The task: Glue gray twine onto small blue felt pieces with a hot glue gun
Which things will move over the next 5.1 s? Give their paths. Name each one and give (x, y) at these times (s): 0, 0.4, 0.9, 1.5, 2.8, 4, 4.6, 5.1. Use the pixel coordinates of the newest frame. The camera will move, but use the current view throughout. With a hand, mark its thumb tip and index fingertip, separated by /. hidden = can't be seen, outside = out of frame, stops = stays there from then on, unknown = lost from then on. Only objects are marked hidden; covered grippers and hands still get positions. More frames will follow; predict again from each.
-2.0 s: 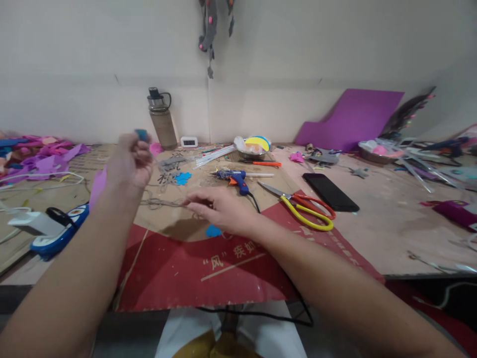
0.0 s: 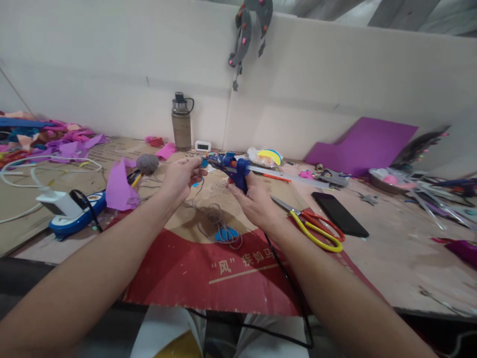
blue hot glue gun: (235, 167) (235, 167) (234, 167) (250, 161) hidden hidden hidden hidden
small blue felt piece: hidden (204, 163) (204, 163) (199, 161) (222, 173) (226, 176) (225, 178) (229, 179)
length of gray twine: hidden (213, 219) (213, 218) (213, 221) (222, 224) stops
right hand: (230, 184)/(229, 177) (230, 184)/(229, 176) (231, 184)/(228, 175) (242, 174)/(244, 170) (228, 173)/(229, 179) (232, 174)/(233, 182) (230, 175)/(230, 182) (236, 176)/(237, 183)

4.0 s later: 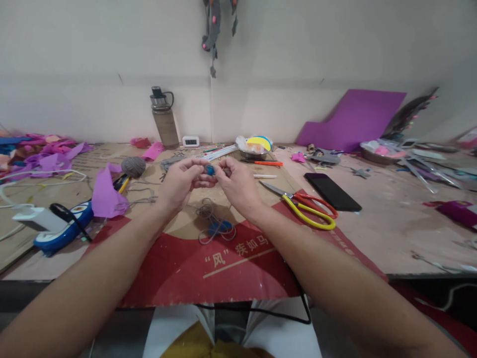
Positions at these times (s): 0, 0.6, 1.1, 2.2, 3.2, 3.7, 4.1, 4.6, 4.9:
small blue felt piece: (210, 170) (208, 172) (214, 173) (214, 177) (214, 180) (211, 184) (207, 188) stops
left hand: (208, 168)/(208, 165) (210, 166)/(207, 170) (205, 163)/(211, 169) (207, 174)/(213, 174) (206, 178)/(206, 180) (194, 162)/(189, 177) (196, 172)/(197, 172) (198, 167)/(198, 180) (195, 171)/(191, 186)
right hand: (216, 167)/(218, 175) (213, 168)/(215, 176) (220, 168)/(222, 175) (220, 174)/(223, 181) (220, 177)/(220, 183) (217, 181)/(217, 186) (214, 187)/(212, 191) stops

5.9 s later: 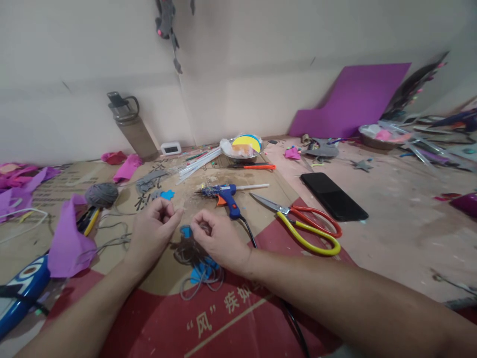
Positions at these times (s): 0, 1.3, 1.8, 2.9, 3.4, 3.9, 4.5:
blue hot glue gun: (224, 192) (224, 192) (224, 192) (218, 196) (213, 180) (196, 201) (192, 205)
small blue felt piece: (186, 232) (187, 230) (190, 227) (159, 194) (160, 195) stops
length of gray twine: (195, 266) (194, 267) (195, 269) (183, 261) (184, 262) (189, 270) (190, 269)
left hand: (181, 210)/(170, 217) (186, 214)/(187, 220) (187, 224)/(189, 226) (156, 193)/(157, 195) (157, 194)/(159, 198) stops
right hand: (193, 228)/(195, 232) (195, 227)/(196, 232) (194, 222)/(197, 227) (224, 205)/(225, 203) (211, 203)/(212, 190) (203, 217)/(198, 211) (201, 217)/(198, 209)

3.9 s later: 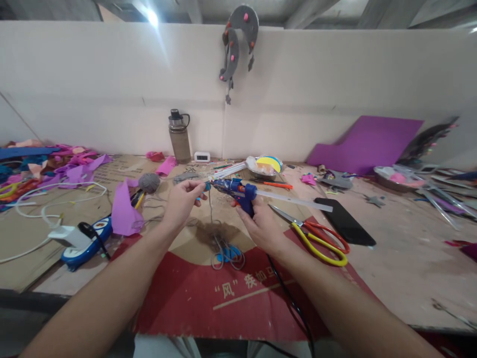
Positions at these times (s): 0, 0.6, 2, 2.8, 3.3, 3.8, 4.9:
blue hot glue gun: (241, 190) (241, 191) (249, 185) (261, 201) stops
small blue felt piece: (207, 186) (208, 186) (205, 185) (212, 189) (216, 194) (217, 196) (221, 202)
left hand: (207, 183)/(204, 188) (207, 184)/(205, 188) (204, 183)/(201, 187) (209, 191)/(208, 191) (217, 191)/(211, 193) (219, 193)/(212, 194) (219, 203)/(219, 205)
right hand: (239, 207)/(234, 202) (237, 206)/(234, 201) (243, 202)/(244, 200) (211, 200)/(220, 188) (223, 191)/(224, 197) (223, 192)/(225, 197) (225, 200)/(223, 204)

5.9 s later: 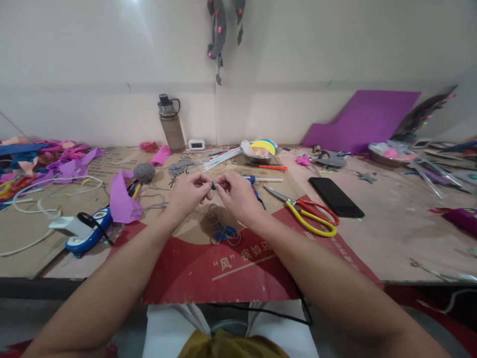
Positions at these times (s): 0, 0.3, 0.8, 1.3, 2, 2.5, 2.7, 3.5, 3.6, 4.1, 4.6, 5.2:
blue hot glue gun: (250, 180) (250, 180) (250, 180) (250, 180) (250, 180) (250, 180) (250, 180) (250, 180) (250, 180) (243, 180) (230, 162) (222, 168)
small blue felt piece: (213, 186) (213, 186) (213, 183) (214, 183) (216, 183) (215, 183) (215, 182) (199, 166) (191, 162) (187, 159) (190, 161) (193, 166)
length of gray twine: (222, 227) (222, 227) (222, 227) (223, 228) (223, 228) (223, 228) (223, 228) (220, 223) (214, 221) (212, 220) (215, 220) (216, 221)
left hand: (212, 184)/(211, 187) (215, 184)/(212, 183) (213, 180)/(210, 182) (214, 180)/(210, 182) (217, 182)/(215, 181) (216, 181)/(213, 182) (216, 180)/(213, 181) (197, 165)/(194, 166) (189, 161)/(187, 162) (185, 160)/(183, 160) (188, 162)/(186, 164) (194, 164)/(193, 166)
right hand: (218, 185)/(218, 189) (218, 184)/(219, 188) (217, 182)/(219, 190) (217, 181)/(222, 191) (221, 181)/(221, 187) (219, 181)/(220, 186) (219, 180)/(220, 184) (216, 181)/(218, 195) (230, 173)/(230, 183) (244, 186)/(245, 189) (228, 182)/(222, 170) (225, 185)/(218, 175)

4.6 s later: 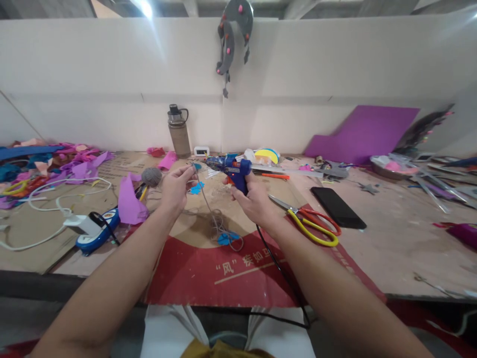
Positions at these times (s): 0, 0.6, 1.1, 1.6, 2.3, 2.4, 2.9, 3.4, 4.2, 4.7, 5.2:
blue hot glue gun: (236, 169) (229, 174) (229, 175) (229, 174) (230, 174) (230, 174) (242, 166) (256, 188) stops
small blue felt piece: (198, 167) (200, 172) (200, 170) (199, 169) (199, 169) (198, 168) (199, 170) (211, 177) (217, 179) (218, 182) (217, 184)
left hand: (196, 167)/(194, 169) (201, 170)/(200, 171) (200, 171)/(199, 172) (199, 170)/(198, 171) (199, 169)/(196, 170) (198, 168)/(195, 169) (198, 170)/(195, 171) (209, 179)/(209, 179) (217, 179)/(216, 179) (217, 180)/(217, 182) (215, 181)/(214, 184)
right hand: (233, 188)/(227, 177) (230, 190)/(224, 181) (229, 191)/(224, 184) (229, 191)/(225, 184) (231, 189)/(225, 181) (231, 189)/(226, 181) (237, 183)/(236, 179) (238, 181)/(244, 180) (220, 185)/(223, 184) (223, 182)/(226, 193) (223, 183)/(226, 194)

